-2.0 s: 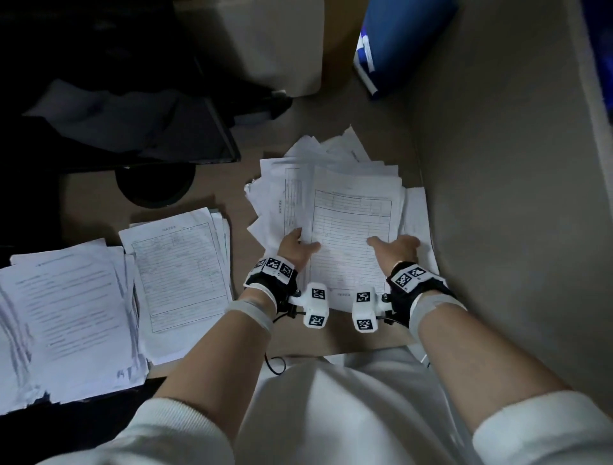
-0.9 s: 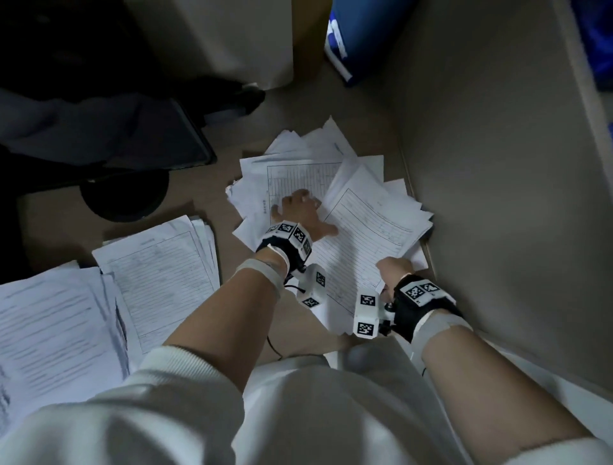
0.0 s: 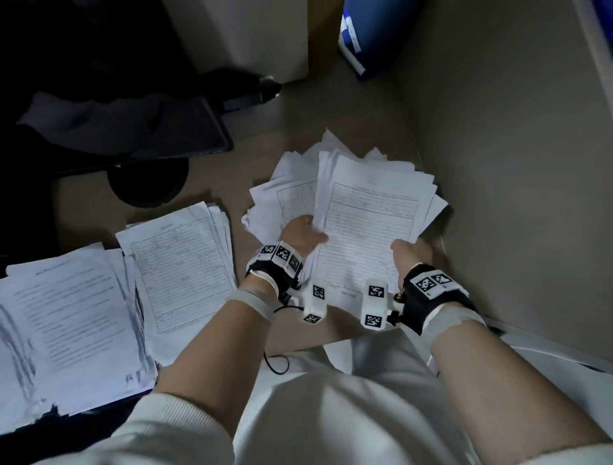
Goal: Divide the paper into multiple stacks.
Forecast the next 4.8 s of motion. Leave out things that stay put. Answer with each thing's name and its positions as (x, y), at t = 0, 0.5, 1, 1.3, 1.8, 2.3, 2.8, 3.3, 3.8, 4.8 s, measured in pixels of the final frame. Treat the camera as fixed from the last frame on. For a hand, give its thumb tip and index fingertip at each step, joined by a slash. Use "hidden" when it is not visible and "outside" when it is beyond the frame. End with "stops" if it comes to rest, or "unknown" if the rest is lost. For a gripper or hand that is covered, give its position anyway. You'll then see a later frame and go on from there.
bundle of white papers: (366, 228) (353, 221) (360, 212) (354, 210) (317, 246) (319, 248) (314, 243) (326, 222) (333, 232) (350, 229)
left hand: (326, 238)/(315, 227) (326, 201)/(314, 188) (326, 205)/(312, 180) (314, 222)/(302, 219) (302, 261)/(270, 260) (302, 265)/(287, 271) (294, 263)/(293, 268) (309, 232)/(297, 233) (321, 224)/(294, 238) (324, 227)/(301, 221)
right hand: (396, 247)/(414, 243) (371, 263)/(373, 261) (370, 237)/(374, 253) (390, 227)/(396, 219) (342, 237)/(357, 224) (344, 247)/(339, 238) (338, 214)/(330, 214) (339, 214)/(350, 205) (342, 225)/(353, 224) (356, 246)/(372, 259)

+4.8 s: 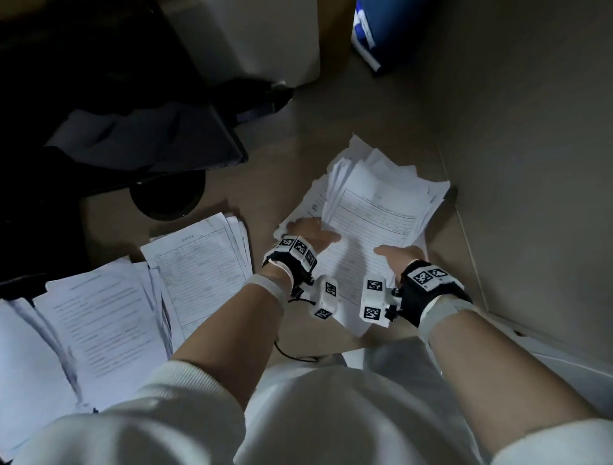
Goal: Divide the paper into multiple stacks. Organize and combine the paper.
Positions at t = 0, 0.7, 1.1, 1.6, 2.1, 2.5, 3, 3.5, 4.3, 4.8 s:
bundle of white papers: (369, 235) (361, 235) (358, 249) (361, 254) (327, 156) (324, 202) (330, 211) (340, 208) (337, 186) (326, 189)
left hand: (341, 235)/(318, 228) (330, 227)/(305, 222) (327, 249)/(297, 245) (340, 256)/(317, 260) (290, 221)/(285, 209) (299, 206)/(245, 200) (249, 161)/(234, 176) (310, 211)/(235, 183) (282, 170)/(270, 160) (290, 178)/(213, 151)
right hand: (375, 253)/(392, 264) (381, 246)/(417, 249) (377, 250)/(417, 246) (387, 250)/(399, 244) (379, 178)/(386, 174) (367, 213)/(373, 198) (360, 215)/(362, 194) (361, 173)/(387, 170) (362, 167)/(365, 158) (356, 168)/(358, 155)

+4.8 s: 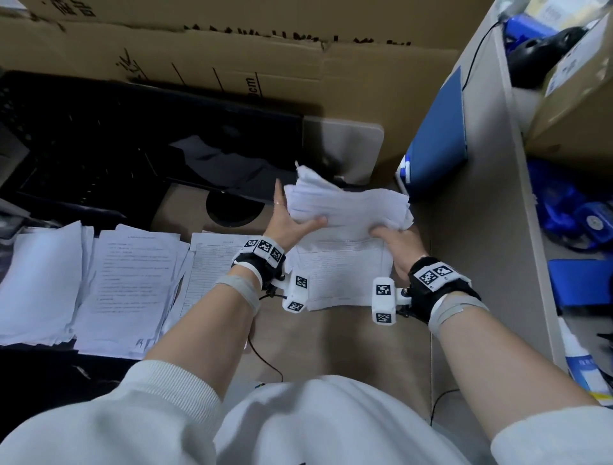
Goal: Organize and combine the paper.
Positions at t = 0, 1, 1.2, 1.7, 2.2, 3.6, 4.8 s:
bundle of white papers: (345, 238) (350, 238) (353, 221) (343, 230) (270, 234) (112, 267) (121, 282)
left hand: (328, 219)/(289, 190) (324, 237)/(316, 230) (330, 215)/(317, 215) (320, 232)/(313, 233) (250, 255)/(241, 208) (103, 263)/(115, 274) (130, 286)/(126, 292)
right hand: (367, 233)/(371, 226) (366, 248)/(374, 243) (368, 228)/(376, 233) (356, 229)/(373, 243) (293, 252)/(295, 252) (122, 243)/(145, 240) (182, 260)/(191, 267)

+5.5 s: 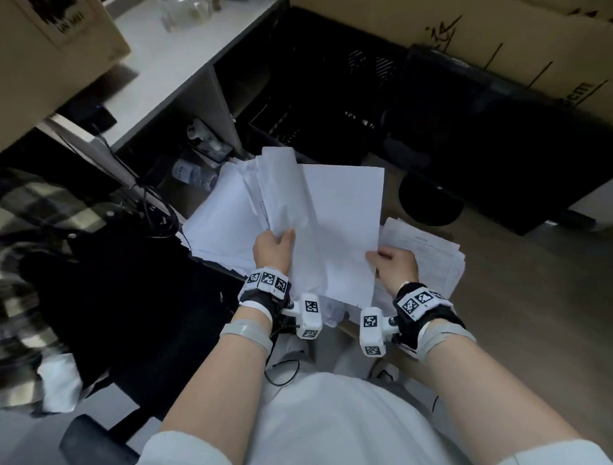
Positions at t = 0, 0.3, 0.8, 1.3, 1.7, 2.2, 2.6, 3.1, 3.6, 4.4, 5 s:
bundle of white papers: (287, 225) (238, 219) (185, 227) (199, 221) (205, 223) (208, 226) (264, 221) (268, 210) (304, 212) (371, 243) (291, 242)
blank white sheet: (345, 230) (263, 224) (266, 210) (227, 217) stops
printed sheet with small pictures: hidden hidden hidden hidden (232, 193) (242, 199) (328, 230) (328, 221) stops
blank white sheet: hidden hidden hidden hidden hidden hidden hidden hidden hidden (379, 213) (344, 235)
left hand: (291, 230)/(288, 239) (240, 230)/(240, 228) (193, 237)/(194, 239) (196, 213)/(199, 235) (214, 222)/(209, 240) (211, 219)/(214, 239) (255, 222)/(258, 229) (260, 210)/(264, 215) (302, 217)/(292, 234) (392, 267)/(380, 264) (300, 260)/(294, 262)
right hand: (366, 254)/(371, 267) (285, 251)/(276, 248) (293, 220)/(292, 223) (250, 213)/(267, 207) (234, 229)/(240, 220) (268, 213)/(272, 223) (351, 255)/(351, 265) (313, 229)/(335, 226) (315, 226)/(323, 217) (409, 263)/(402, 267) (376, 263)/(374, 274)

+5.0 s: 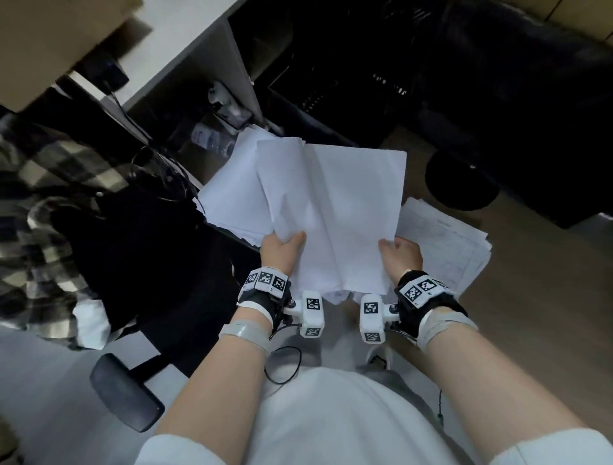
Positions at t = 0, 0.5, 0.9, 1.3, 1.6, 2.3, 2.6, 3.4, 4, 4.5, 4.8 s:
bundle of white papers: (295, 216) (197, 174) (203, 181) (269, 170) (300, 173) (387, 180) (402, 187) (356, 192) (328, 180) (375, 203) (312, 202)
blank white sheet: (359, 213) (278, 179) (270, 178) (246, 186) stops
white sheet with a few text lines: hidden hidden hidden hidden hidden hidden hidden (395, 176) (386, 196) (421, 230) (357, 223)
left hand: (302, 235)/(297, 236) (208, 195)/(210, 200) (213, 201)/(213, 205) (258, 177)/(266, 192) (296, 184)/(280, 199) (376, 178)/(390, 196) (389, 196)/(402, 207) (360, 207)/(361, 207) (324, 200)/(323, 205) (370, 223)/(368, 221) (312, 222)/(313, 227)
right hand: (384, 244)/(381, 256) (293, 214)/(289, 218) (267, 207)/(280, 202) (287, 192)/(288, 186) (331, 195)/(328, 189) (378, 246)/(402, 192) (413, 258)/(423, 196) (403, 199)/(405, 206) (404, 228)/(399, 247) (439, 268)/(434, 272) (391, 258)/(387, 267)

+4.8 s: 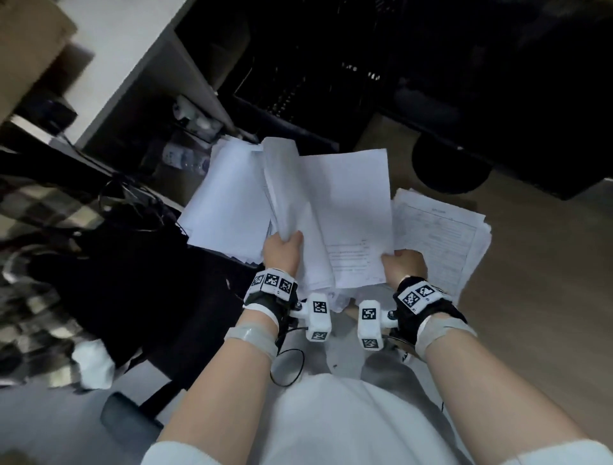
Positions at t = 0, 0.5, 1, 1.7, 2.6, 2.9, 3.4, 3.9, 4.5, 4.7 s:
bundle of white papers: (295, 213) (274, 204) (329, 178) (390, 210) (249, 195) (176, 192) (213, 193) (288, 167) (324, 176) (328, 196)
white sheet with a few text lines: (350, 219) (349, 226) (369, 211) stops
blank white sheet: hidden hidden hidden (475, 211) (301, 193) (222, 189) (202, 184) stops
blank white sheet: hidden hidden hidden hidden hidden hidden hidden hidden (378, 170) (381, 190)
left hand: (298, 234)/(300, 239) (277, 224)/(275, 229) (316, 183)/(328, 203) (406, 239)/(405, 240) (256, 222)/(259, 231) (189, 219)/(193, 220) (218, 212)/(219, 215) (285, 185)/(291, 207) (334, 214)/(333, 220) (334, 232)/(331, 237)
right hand: (388, 258)/(384, 268) (341, 264)/(354, 268) (361, 205)/(365, 187) (429, 249)/(423, 237) (359, 234)/(359, 244) (277, 222)/(276, 222) (253, 217)/(258, 219) (322, 188)/(329, 207) (411, 181)/(388, 204) (402, 208)/(397, 227)

